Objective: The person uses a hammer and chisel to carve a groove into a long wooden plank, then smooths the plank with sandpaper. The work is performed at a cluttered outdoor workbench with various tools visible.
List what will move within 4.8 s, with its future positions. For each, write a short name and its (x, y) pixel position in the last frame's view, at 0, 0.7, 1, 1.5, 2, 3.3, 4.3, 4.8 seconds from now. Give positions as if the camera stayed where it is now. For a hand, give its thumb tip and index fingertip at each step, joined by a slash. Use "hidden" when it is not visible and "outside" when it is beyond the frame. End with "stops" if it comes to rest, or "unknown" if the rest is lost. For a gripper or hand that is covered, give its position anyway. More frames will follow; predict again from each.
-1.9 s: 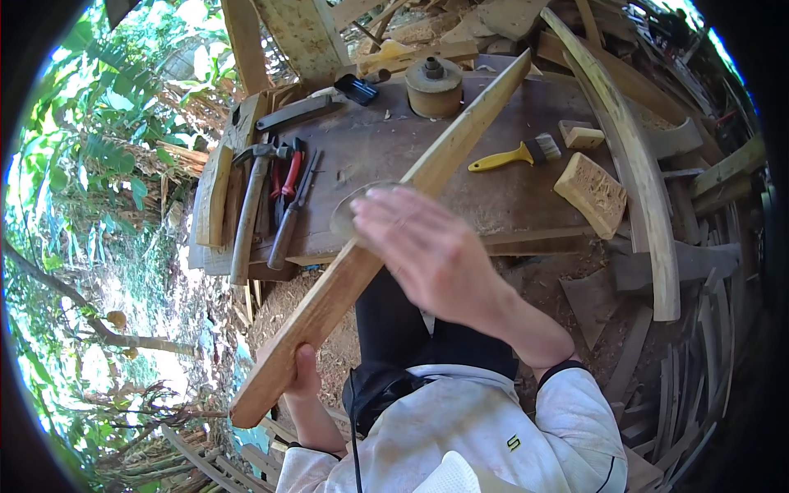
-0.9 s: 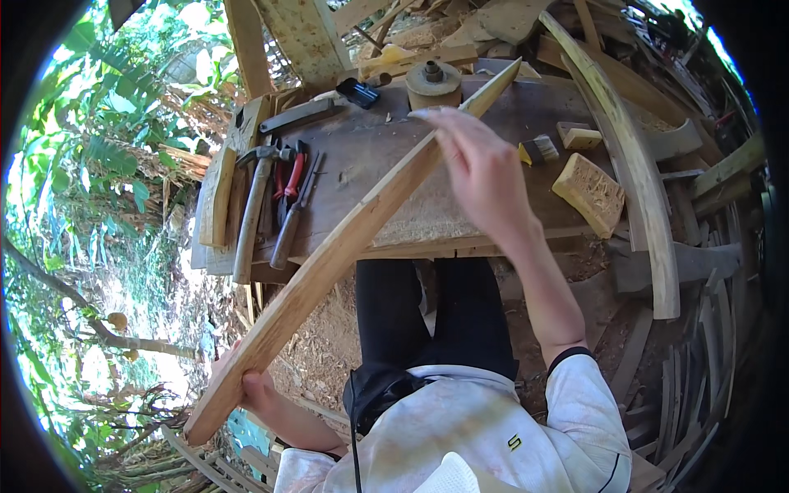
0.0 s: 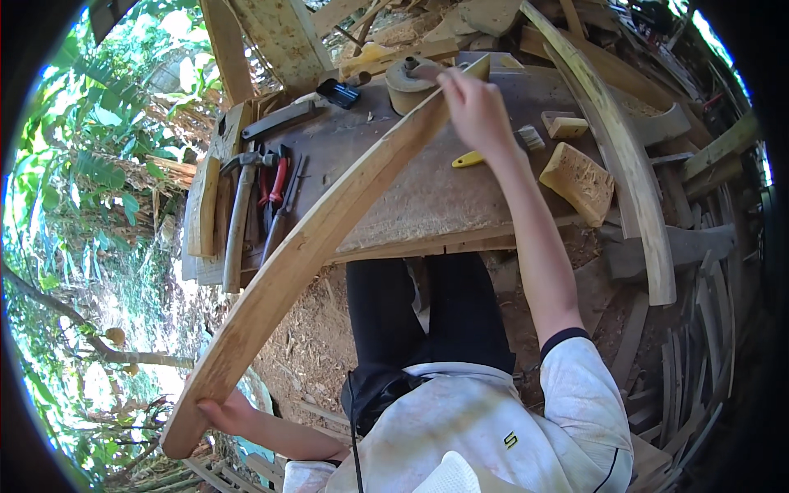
long wooden plank: (320, 234) (286, 285) (285, 285) (302, 290) (303, 282) (352, 245) (351, 249) (338, 269)
round sandpaper disc: (432, 73) (364, 161) (366, 150) (404, 150) (371, 167) (275, 349) (328, 250) (366, 160)
left hand: (188, 406)/(175, 382) outside/(146, 469) outside/(150, 467) (180, 492)/(146, 466) (182, 452)/(153, 430) (243, 381)/(237, 326) (258, 375)/(227, 336) (247, 410)/(209, 382)
right hand: (440, 79)/(442, 87) (384, 151)/(374, 135) (383, 143)/(383, 131) (413, 157)/(414, 152) (385, 170)/(385, 170) (295, 382)/(275, 356) (356, 272)/(336, 259) (372, 199)/(366, 183)

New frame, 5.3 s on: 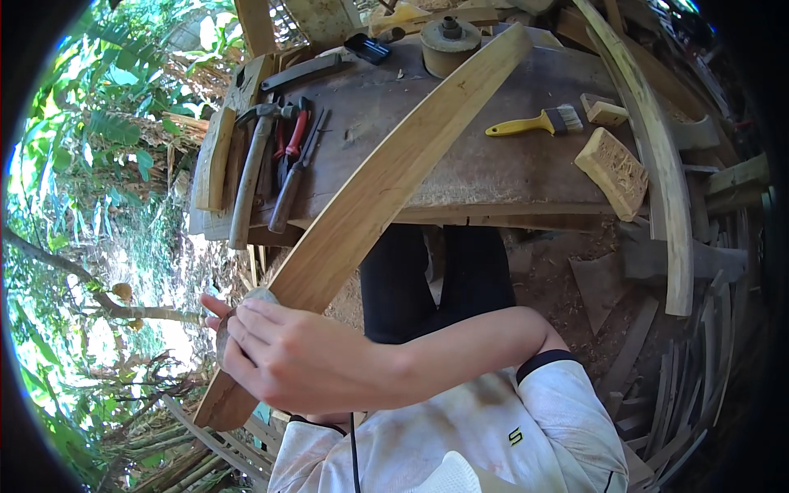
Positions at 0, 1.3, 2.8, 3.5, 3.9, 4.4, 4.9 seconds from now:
long wooden plank: (364, 207) (364, 226) (330, 255) (346, 221) (378, 198) (390, 195) (380, 205)
round sandpaper disc: (248, 317) (369, 153) (418, 120) (319, 240) (311, 256) (323, 253) (298, 291)
left hand: (262, 350)/(250, 293) (301, 349)/(330, 294) (230, 420)/(190, 381) (265, 379)/(229, 332) (333, 303)/(274, 281) (361, 292)/(319, 271) (364, 285)/(320, 256)
right hand: (262, 359)/(249, 332) (392, 163)/(376, 146) (442, 114)/(439, 109) (353, 269)/(324, 244) (329, 286)/(315, 259) (335, 289)/(322, 262) (320, 326)/(297, 298)

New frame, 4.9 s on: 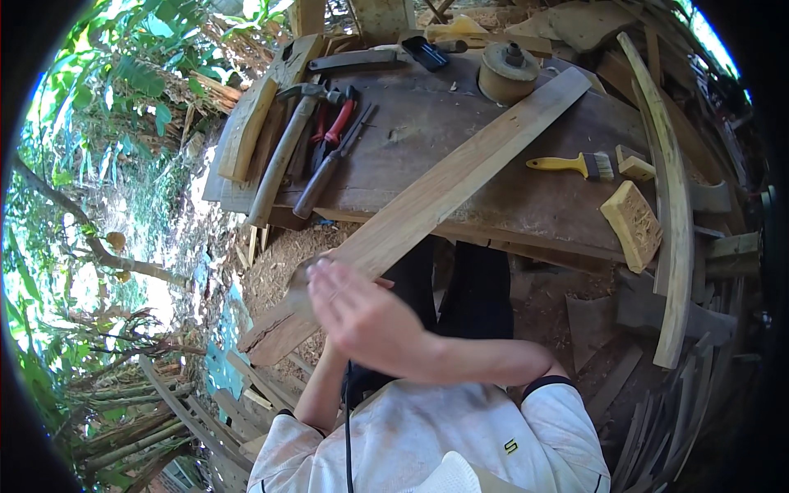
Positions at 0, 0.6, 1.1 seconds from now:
long wooden plank: (413, 212) (422, 212) (421, 188)
round sandpaper disc: (314, 281) (408, 211) (466, 163)
left hand: (381, 287)/(342, 250) (360, 292)/(334, 250) (338, 259)/(355, 247)
right hand: (329, 320)/(313, 288) (435, 222)/(426, 199) (484, 180)/(474, 165)

